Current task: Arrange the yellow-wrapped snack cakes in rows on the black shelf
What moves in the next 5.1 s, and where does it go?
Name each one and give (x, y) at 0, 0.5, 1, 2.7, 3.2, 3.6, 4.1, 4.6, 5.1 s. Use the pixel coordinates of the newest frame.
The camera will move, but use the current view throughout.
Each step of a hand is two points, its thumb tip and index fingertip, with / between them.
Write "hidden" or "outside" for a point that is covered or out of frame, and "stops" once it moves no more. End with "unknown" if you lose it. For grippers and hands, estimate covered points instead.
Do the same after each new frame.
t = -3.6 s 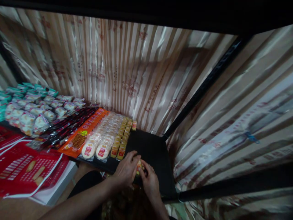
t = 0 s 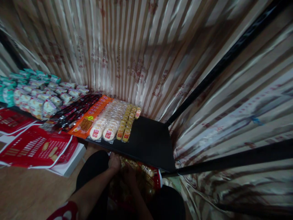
yellow-wrapped snack cake: hidden (123, 169) (130, 168) (139, 117) (137, 117) stops
left hand: (118, 159)/(118, 157) (117, 168)/(120, 161) (122, 174)/(131, 168) (144, 122)/(143, 120) unknown
right hand: (125, 169)/(122, 163) (128, 169)/(126, 165) (137, 169)/(135, 166) (139, 119)/(139, 116) (139, 121)/(139, 116) (139, 120)/(139, 115) (144, 138)/(143, 133) (141, 182)/(138, 175) (139, 182)/(135, 178)

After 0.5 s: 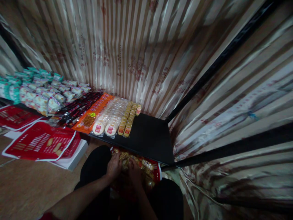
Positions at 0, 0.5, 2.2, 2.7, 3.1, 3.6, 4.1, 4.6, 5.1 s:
yellow-wrapped snack cake: (125, 163) (132, 161) (140, 113) stops
left hand: (119, 161)/(122, 155) (124, 166)/(133, 160) (144, 118)/(144, 117) unknown
right hand: (130, 162)/(128, 159) (138, 161)/(136, 159) (140, 116)/(140, 113) (140, 117)/(140, 113) (140, 116)/(140, 112) (145, 133)/(144, 129) (142, 174)/(139, 168) (139, 175)/(136, 171) (132, 179)/(129, 172)

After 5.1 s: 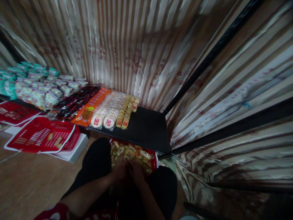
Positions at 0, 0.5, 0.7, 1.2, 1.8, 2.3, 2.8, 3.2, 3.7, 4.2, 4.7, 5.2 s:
yellow-wrapped snack cake: hidden (126, 160) (128, 157) (134, 149) (143, 129) (138, 112) (136, 109) stops
left hand: (126, 166)/(129, 161) (123, 165)/(128, 159) (124, 158)/(128, 153) (132, 147)/(131, 144) (140, 134)/(138, 133) (139, 118)/(137, 115) unknown
right hand: (130, 166)/(127, 161) (131, 163)/(129, 157) (131, 161)/(131, 157) (141, 151)/(140, 148) (144, 131)/(146, 127) (139, 114)/(140, 111) (137, 110)/(138, 107) (136, 111)/(137, 108) (139, 122)/(138, 119) (129, 150)/(125, 146) unknown

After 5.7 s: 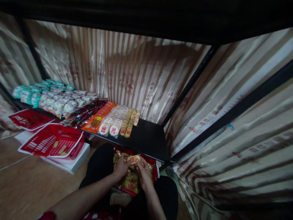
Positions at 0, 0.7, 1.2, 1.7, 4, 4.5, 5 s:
yellow-wrapped snack cake: (134, 159) (140, 143) (139, 127) (136, 123) stops
left hand: (130, 160)/(128, 158) (134, 147)/(134, 142) (140, 134)/(137, 130) (138, 130)/(136, 127) unknown
right hand: (137, 160)/(138, 157) (142, 142)/(145, 138) (140, 126)/(141, 125) (138, 124)/(140, 121) unknown

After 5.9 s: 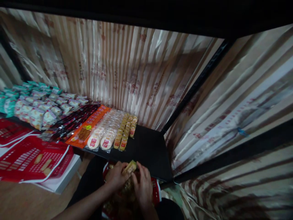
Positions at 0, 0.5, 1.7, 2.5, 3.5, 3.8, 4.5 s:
yellow-wrapped snack cake: (130, 168) (134, 159) (132, 135) stops
left hand: (128, 172)/(130, 166) (130, 163)/(135, 158) (135, 156)/(135, 144) (138, 150)/(135, 139) (122, 180)/(127, 172) (123, 175)/(126, 169) (131, 179)/(131, 173)
right hand: (133, 172)/(136, 163) (139, 158)/(141, 159) (134, 133)/(134, 131) (134, 134)/(135, 133) (133, 177)/(130, 175) (132, 175)/(129, 171) unknown

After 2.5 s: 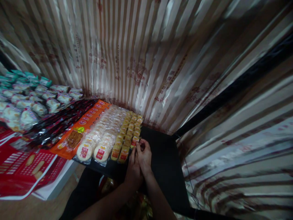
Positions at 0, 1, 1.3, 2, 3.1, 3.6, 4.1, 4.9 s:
yellow-wrapped snack cake: hidden hidden hidden hidden outside (139, 204) (138, 192) (137, 160)
left hand: (143, 165)/(139, 149) (120, 203)/(127, 190) (122, 194)/(127, 184) (132, 197)/(134, 188) outside/(130, 213) (135, 210)/(130, 202) unknown
right hand: (138, 143)/(139, 140) (135, 207)/(131, 201) (135, 196)/(131, 190) unknown

